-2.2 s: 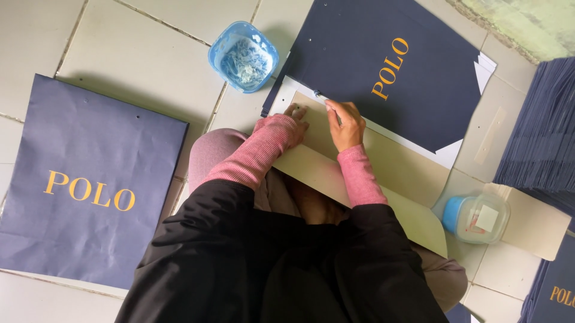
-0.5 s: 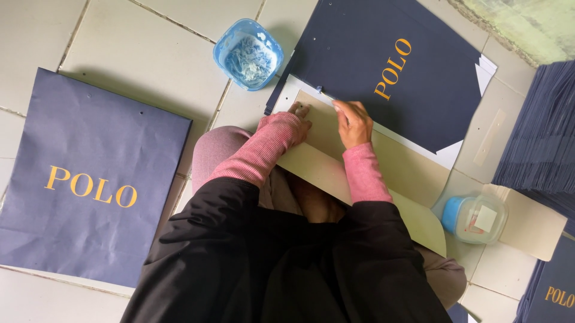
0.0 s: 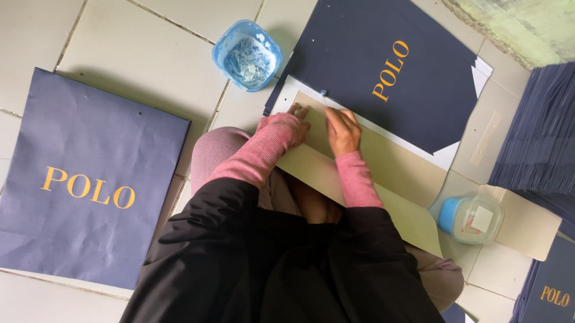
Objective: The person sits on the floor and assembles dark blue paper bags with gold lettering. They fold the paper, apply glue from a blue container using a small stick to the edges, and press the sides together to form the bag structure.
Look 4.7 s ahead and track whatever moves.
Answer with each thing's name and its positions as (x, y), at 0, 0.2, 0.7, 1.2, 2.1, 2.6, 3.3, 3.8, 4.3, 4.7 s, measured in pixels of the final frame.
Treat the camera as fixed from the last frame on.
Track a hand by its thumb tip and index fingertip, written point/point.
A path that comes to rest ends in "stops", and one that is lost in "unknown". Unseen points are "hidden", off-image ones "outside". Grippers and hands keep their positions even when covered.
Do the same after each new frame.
open blue glue container: (247, 56) (247, 56) (247, 56) (247, 56) (247, 56) (247, 56) (247, 56) (247, 56) (254, 56) (259, 57)
small glue applicator stick: (326, 102) (313, 96) (339, 116) (352, 123) (376, 127) (349, 106) (351, 110) (378, 125) (293, 62) (276, 50)
left hand: (300, 135)/(308, 127) (299, 136)/(307, 128) (300, 136)/(308, 126) (301, 136)/(308, 126) (302, 135)/(309, 126) (305, 134)/(309, 125) (304, 134)/(310, 125) (305, 136)/(311, 126) (237, 62)/(226, 52) (231, 69)/(226, 66)
right hand: (330, 113)/(325, 109) (319, 110)/(315, 107) (343, 124)/(338, 121) (360, 132)/(357, 127) (390, 134)/(389, 132) (365, 112)/(364, 110) (366, 114)/(365, 112) (393, 130)/(392, 128) (307, 67)/(303, 60) (282, 48)/(278, 52)

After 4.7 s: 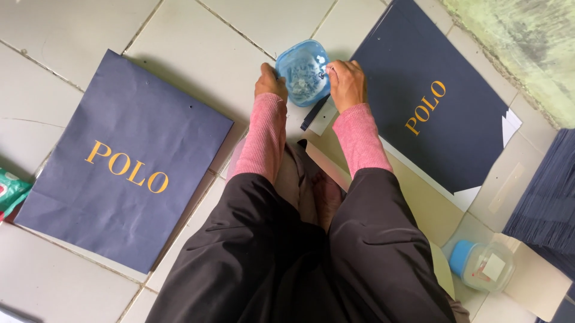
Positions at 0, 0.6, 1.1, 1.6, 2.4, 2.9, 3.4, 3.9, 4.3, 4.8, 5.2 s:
small glue applicator stick: (327, 70) (331, 80) (329, 87) (435, 142) (413, 164) (401, 153) (425, 176) (427, 174) (403, 149) (430, 176) (396, 149)
left hand: (279, 80)/(275, 76) (289, 79)/(288, 74) (285, 78)/(283, 72) (293, 64)/(277, 53) (331, 154)/(335, 148) stops
right hand: (333, 69)/(329, 72) (333, 79)/(330, 79) (333, 85)/(329, 83) (455, 152)/(451, 149) (426, 175)/(426, 170) (412, 165)/(412, 160) (433, 187)/(434, 181) (432, 185)/(432, 179) (406, 165)/(406, 157) (431, 188)/(432, 180) (401, 164)/(402, 156)

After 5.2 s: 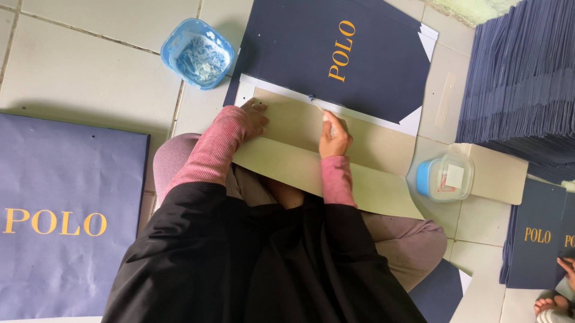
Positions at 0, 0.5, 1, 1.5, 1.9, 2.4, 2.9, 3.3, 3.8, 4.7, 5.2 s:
small glue applicator stick: (318, 106) (358, 120) (374, 126) (353, 118) (370, 124) (374, 124) (355, 118) (380, 128) (351, 118) (365, 102) (207, 42)
left hand: (266, 134)/(267, 129) (263, 135)/(265, 130) (266, 135)/(270, 125) (265, 133)/(269, 123) (265, 131)/(269, 122) (265, 132)/(270, 123) (265, 131)/(269, 122) (263, 130)/(269, 123) (263, 131)/(270, 122) (267, 118)/(269, 109) (178, 73)/(167, 73)
right hand: (329, 119)/(325, 111) (361, 133)/(359, 124) (381, 137)/(381, 131) (367, 124)/(367, 123) (380, 132)/(379, 132) (385, 132)/(384, 131) (365, 125)/(363, 125) (391, 135)/(387, 135) (362, 127)/(359, 126) (376, 116)/(377, 110) (218, 41)/(213, 40)

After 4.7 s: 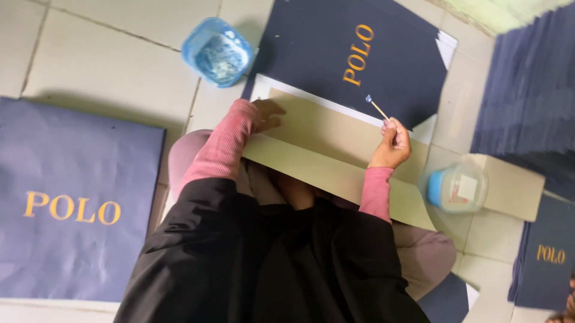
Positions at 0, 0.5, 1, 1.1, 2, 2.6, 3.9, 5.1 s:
small glue applicator stick: (379, 109) (228, 44) (229, 39) (233, 43) (244, 41) (337, 72) (413, 138) (410, 133)
left hand: (280, 120)/(283, 112) (196, 72)/(185, 72) (198, 73)/(194, 61) (198, 73)/(195, 61) (199, 73)/(196, 60) (198, 55)/(179, 48) (272, 116)/(277, 117) (269, 116)/(275, 117)
right hand: (390, 124)/(391, 118) (239, 43)/(234, 42) (234, 36)/(232, 36) (239, 37)/(238, 40) (242, 44)/(241, 50) (359, 76)/(355, 78) (419, 146)/(419, 143) (419, 142)/(418, 139)

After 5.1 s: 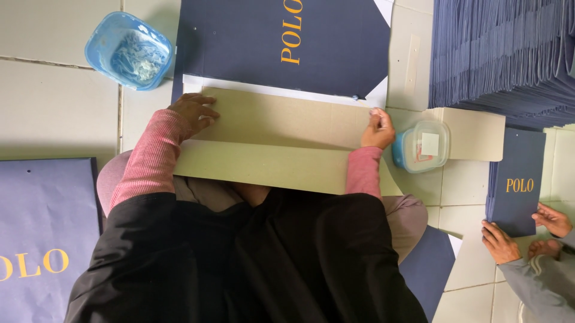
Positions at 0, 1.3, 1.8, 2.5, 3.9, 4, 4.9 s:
small glue applicator stick: (365, 104) (362, 110) (345, 106) (364, 109) (373, 115) (375, 113) (357, 105)
right hand: (376, 111)/(374, 108) (376, 117)/(373, 113) (356, 114)/(353, 109) (377, 118)/(374, 113) (383, 125)/(379, 119) (386, 126)/(383, 119) (363, 116)/(359, 108)

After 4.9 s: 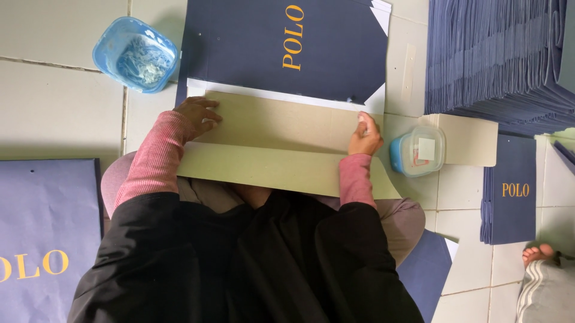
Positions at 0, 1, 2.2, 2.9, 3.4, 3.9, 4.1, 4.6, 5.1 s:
open blue glue container: (137, 55) (137, 55) (137, 55) (137, 55) (137, 55) (99, 62) (45, 40) stops
small glue applicator stick: (356, 109) (351, 110) (328, 108) (335, 113) (278, 100) (145, 84) stops
dark blue POLO paper bag with side flap: (287, 87) (287, 87) (287, 87) (287, 87) (287, 87) (287, 87) (288, 86) (284, 85) (289, 61)
left hand: (214, 123)/(222, 122) (215, 123)/(222, 122) (216, 123)/(223, 122) (216, 123)/(222, 122) (219, 125)/(224, 121) (215, 116)/(211, 105) (207, 97)/(207, 82) (170, 81)/(176, 69) (174, 77)/(183, 71)
right hand: (361, 120)/(357, 112) (358, 123)/(354, 115) (333, 119)/(329, 112) (345, 125)/(340, 117) (288, 107)/(281, 100) (158, 84)/(141, 58) (224, 153)/(216, 131) (274, 153)/(268, 152) (270, 88)/(266, 86)

